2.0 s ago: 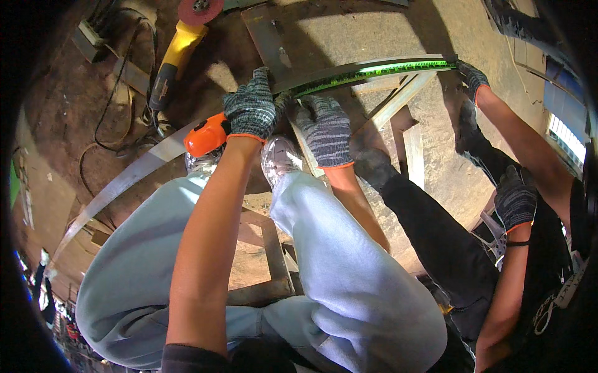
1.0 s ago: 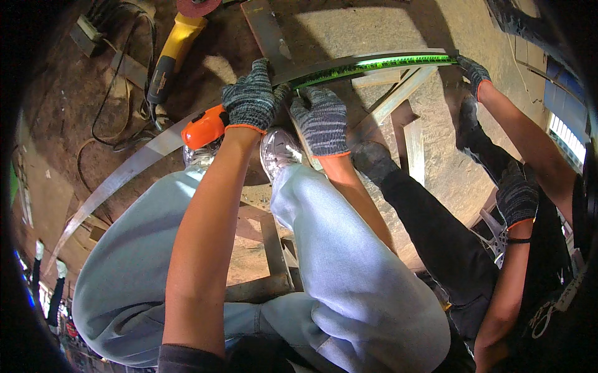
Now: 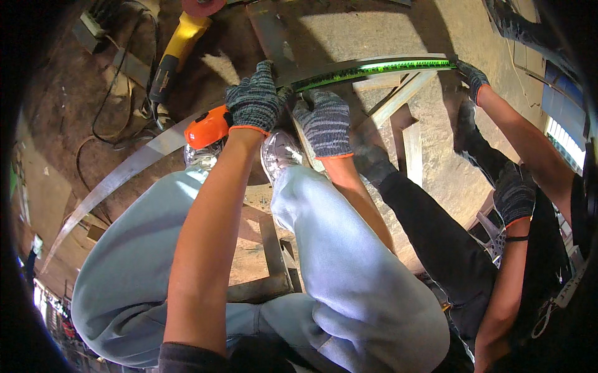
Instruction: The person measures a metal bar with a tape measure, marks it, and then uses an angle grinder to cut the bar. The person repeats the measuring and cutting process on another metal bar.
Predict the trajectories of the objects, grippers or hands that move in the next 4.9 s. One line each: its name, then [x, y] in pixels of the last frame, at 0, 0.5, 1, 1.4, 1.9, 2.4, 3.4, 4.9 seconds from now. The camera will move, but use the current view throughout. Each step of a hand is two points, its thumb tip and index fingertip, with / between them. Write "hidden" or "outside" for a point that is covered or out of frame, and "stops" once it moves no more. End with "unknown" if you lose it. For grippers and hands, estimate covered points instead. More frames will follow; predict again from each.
orange tape measure with green blade: [207, 128] [208, 129] [206, 127] [270, 142] [190, 333] hidden hidden hidden
small thin marker: [303, 97] [311, 109] [319, 123] [373, 155] [290, 173] [179, 122] [90, 214] [172, 207]
left hand: [288, 90]/[267, 69] [288, 89]/[265, 68] [286, 89]/[268, 70] [251, 110]/[243, 86] [180, 207]/[166, 164] [174, 208]/[136, 140] [101, 185]/[89, 133] [167, 186]/[152, 139]
right hand: [293, 100]/[301, 95] [298, 106]/[304, 102] [325, 125]/[330, 122] [367, 161]/[367, 160] [317, 203]/[334, 150] [186, 153]/[192, 67] [112, 221]/[94, 164] [186, 208]/[180, 185]

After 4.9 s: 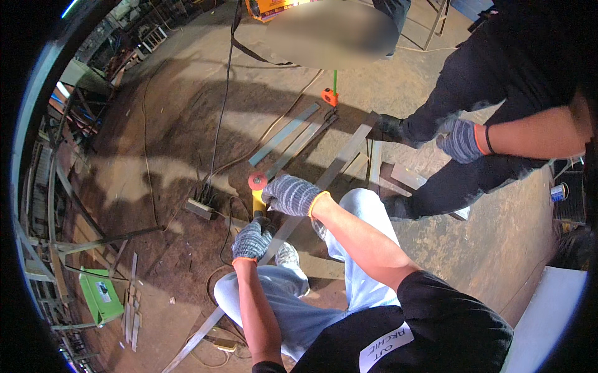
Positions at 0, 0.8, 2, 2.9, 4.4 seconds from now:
left hand: [270, 229]/[262, 220] [269, 231]/[262, 221] [265, 213]/[261, 204] [256, 217]/[250, 210] [262, 211]/[253, 209]
right hand: [272, 204]/[270, 201] [276, 203]/[274, 201] [270, 207]/[263, 204] [284, 215]/[281, 208] [293, 213]/[286, 206]

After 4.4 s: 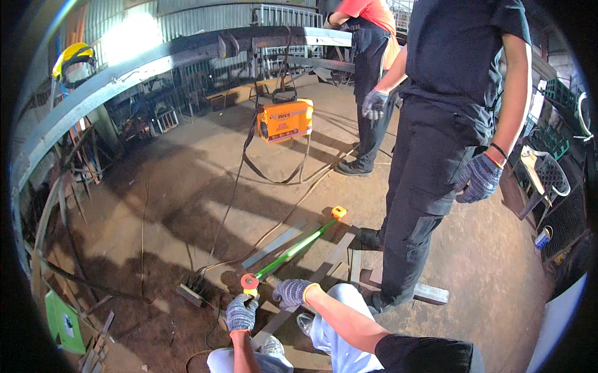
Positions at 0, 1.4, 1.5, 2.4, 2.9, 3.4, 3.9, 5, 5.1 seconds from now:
orange tape measure with green blade: [338, 213] [338, 213] [338, 213] [324, 228] [280, 225] [215, 60] outside [281, 7] [281, 5]
left hand: [257, 301]/[249, 298] [287, 300]/[285, 299] [291, 296]/[288, 294] [303, 273]/[300, 270] [273, 241]/[286, 250] [224, 126]/[226, 122] [257, 25]/[235, 18] [284, 20]/[270, 13] [282, 20]/[271, 14]
right hand: [283, 305]/[277, 300] [325, 257]/[326, 253] [339, 250]/[337, 244] [321, 219]/[321, 216] [283, 211]/[285, 212] [308, 25]/[305, 38] [299, 1]/[299, 2] [295, 17]/[290, 18] [292, 17]/[288, 17]

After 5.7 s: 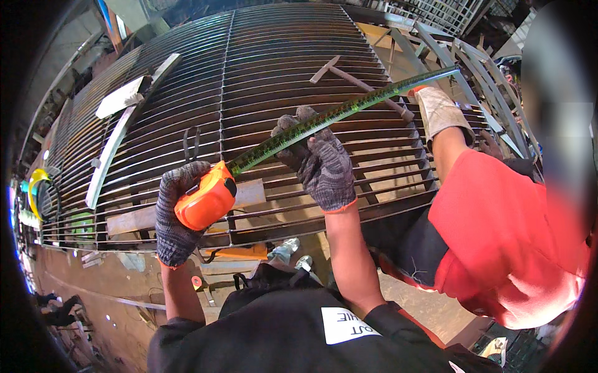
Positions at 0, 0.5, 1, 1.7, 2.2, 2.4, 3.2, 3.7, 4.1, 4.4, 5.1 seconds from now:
orange tape measure with green blade: [206, 198] [218, 205] [226, 217] [222, 221] [217, 210] [221, 209] [230, 220] [236, 231] [266, 234] [275, 253] [269, 246]
safety glasses with black arms: [191, 149] [195, 153] [203, 156] hidden hidden hidden [203, 166] [214, 175] hidden hidden hidden
left hand: [221, 211]/[195, 171] [210, 202]/[197, 176] [225, 219]/[203, 189] [181, 202]/[201, 182] [178, 185]/[196, 170] [177, 183]/[198, 170] [202, 215]/[211, 200] [197, 227]/[209, 210] [265, 249]/[254, 209] [278, 259]/[277, 189] [282, 197]/[286, 156]
right hand: [316, 138]/[306, 112] [325, 137]/[317, 111] [331, 140]/[324, 109] [317, 147]/[309, 119] [349, 200]/[334, 172] [348, 226]/[340, 198] [312, 142]/[308, 110] [312, 141]/[309, 111] [310, 138]/[303, 119] [293, 158]/[292, 141] [273, 166]/[283, 147]

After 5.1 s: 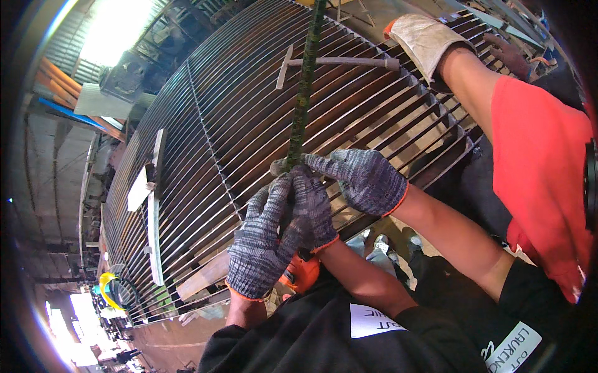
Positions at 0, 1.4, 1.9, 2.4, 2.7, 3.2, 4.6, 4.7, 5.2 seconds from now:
orange tape measure with green blade: [300, 270] [304, 269] [302, 272] [302, 272] [300, 271] [296, 275] [297, 253] [298, 255] [293, 260]
left hand: [296, 223]/[283, 183] [298, 220]/[290, 184] [297, 221]/[289, 184] [298, 219]/[291, 183] [299, 218]/[292, 182] [291, 222]/[283, 187] [294, 200]/[297, 168] [274, 208]/[277, 176] [281, 203]/[289, 169]
right hand: [283, 192]/[284, 171] [349, 182]/[311, 164] [343, 185]/[308, 163] [283, 196]/[282, 167] [286, 190]/[285, 167] [279, 186]/[276, 174] [297, 163]/[290, 158] [281, 169]/[272, 165] [285, 166]/[280, 163]

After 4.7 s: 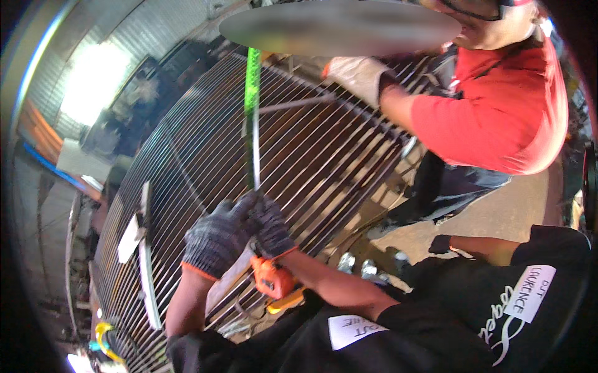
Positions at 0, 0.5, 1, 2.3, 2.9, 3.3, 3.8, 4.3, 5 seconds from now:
orange tape measure with green blade: [273, 278] [270, 283] [269, 285] [277, 273] [268, 278] [276, 275] [268, 288] [266, 287] [257, 281]
left hand: [240, 236]/[236, 210] [244, 230]/[244, 202] [235, 239]/[238, 205] [243, 249]/[240, 214] [265, 271]/[234, 231] [286, 275]/[263, 260] [271, 298]/[252, 263] [289, 302]/[251, 266] [286, 299]/[244, 259]
right hand: [240, 210]/[232, 210] [242, 206]/[238, 206] [241, 207]/[236, 209] [242, 206]/[238, 206] [244, 198]/[235, 203] [251, 198]/[242, 199] [249, 179]/[237, 179] [258, 182]/[244, 180] [262, 178]/[246, 163]

